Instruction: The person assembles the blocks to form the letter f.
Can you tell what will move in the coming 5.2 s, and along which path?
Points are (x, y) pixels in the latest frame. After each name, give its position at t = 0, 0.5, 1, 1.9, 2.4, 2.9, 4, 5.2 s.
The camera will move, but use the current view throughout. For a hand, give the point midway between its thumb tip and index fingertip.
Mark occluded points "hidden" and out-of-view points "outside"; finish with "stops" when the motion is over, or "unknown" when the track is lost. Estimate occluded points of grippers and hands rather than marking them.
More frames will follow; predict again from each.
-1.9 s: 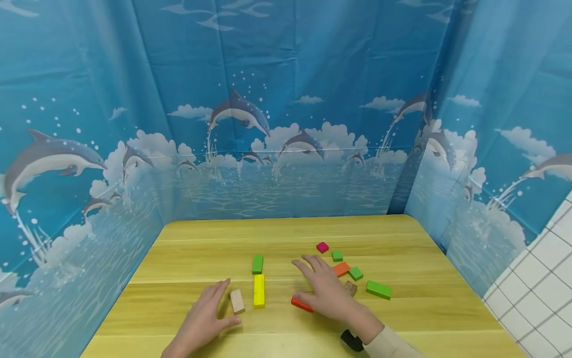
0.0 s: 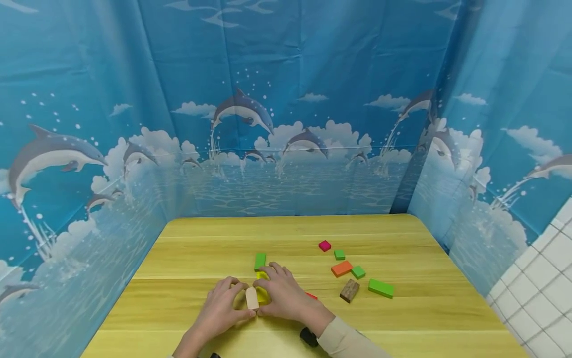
light wooden block: (252, 298) (266, 305) (276, 317) (299, 337) stops
yellow block: (262, 289) (262, 289) (262, 289) (262, 289) (262, 289) (262, 289) (265, 291) (285, 295)
left hand: (261, 301) (277, 307) (286, 320) (309, 341) (309, 341) (301, 310) (280, 290) (298, 295)
right hand: (263, 299) (276, 307) (286, 320) (309, 340) (310, 339) (310, 339) (309, 335) (318, 297)

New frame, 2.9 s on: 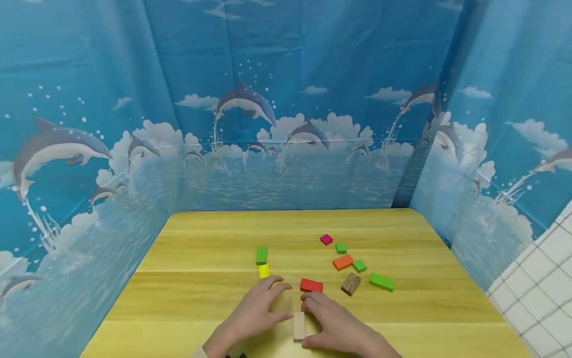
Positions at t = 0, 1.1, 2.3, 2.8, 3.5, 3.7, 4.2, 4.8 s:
yellow block: (265, 272) (266, 282) (286, 286) (295, 292) (297, 295) stops
left hand: (301, 300) (281, 281) (299, 287) (307, 290) (310, 295) (310, 296) (310, 306) (310, 307)
right hand: (310, 328) (308, 324) (318, 288) (321, 285) (323, 284) (323, 284) (320, 283) (317, 284)

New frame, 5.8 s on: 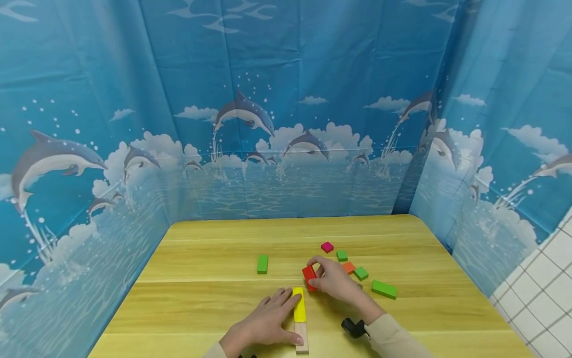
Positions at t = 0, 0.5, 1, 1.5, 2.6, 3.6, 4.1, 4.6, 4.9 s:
red rectangular block: (310, 278) (302, 274) (299, 276) stops
right hand: (316, 273) (309, 270) (307, 273) stops

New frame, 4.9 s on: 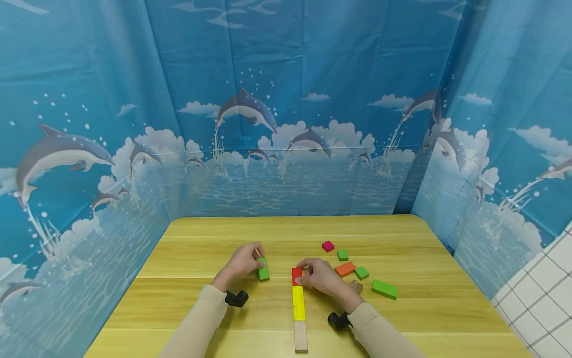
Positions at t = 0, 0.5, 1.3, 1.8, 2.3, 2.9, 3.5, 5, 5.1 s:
green rectangular block: (263, 268) (267, 270) (279, 272) stops
left hand: (274, 261) (277, 262) (284, 268) (287, 270) (288, 270) (289, 268) (293, 271) (313, 299) (313, 299)
right hand: (305, 274) (305, 274) (305, 274) (306, 274) (305, 274) (306, 270) (323, 259) (350, 267) (350, 267)

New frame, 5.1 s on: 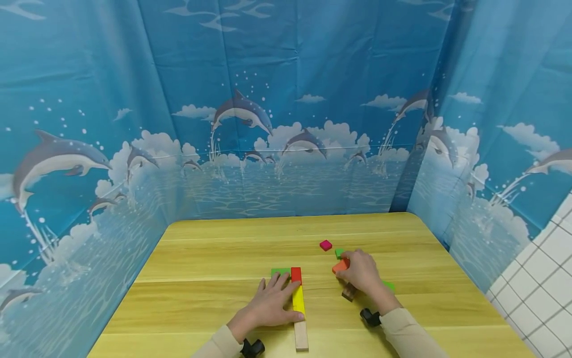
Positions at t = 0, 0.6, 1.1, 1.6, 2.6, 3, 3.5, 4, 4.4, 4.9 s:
orange block: (340, 266) (339, 266) (337, 267) (331, 266) (315, 269) stops
right hand: (348, 265) (346, 264) (343, 266) (337, 264) (321, 267) (318, 268) (316, 270) (314, 272) (315, 270) (325, 261)

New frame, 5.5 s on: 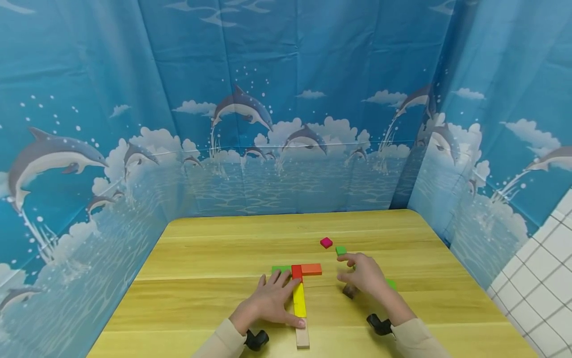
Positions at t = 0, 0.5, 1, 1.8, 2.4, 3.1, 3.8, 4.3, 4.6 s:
dark brown wooden block: (349, 290) (349, 290) (351, 287) (345, 280) (332, 271) (327, 252) (314, 245) (307, 245) (305, 245)
right hand: (346, 268) (352, 279) (351, 282) (346, 275) (336, 267) (324, 252) (311, 243) (304, 244) (303, 245)

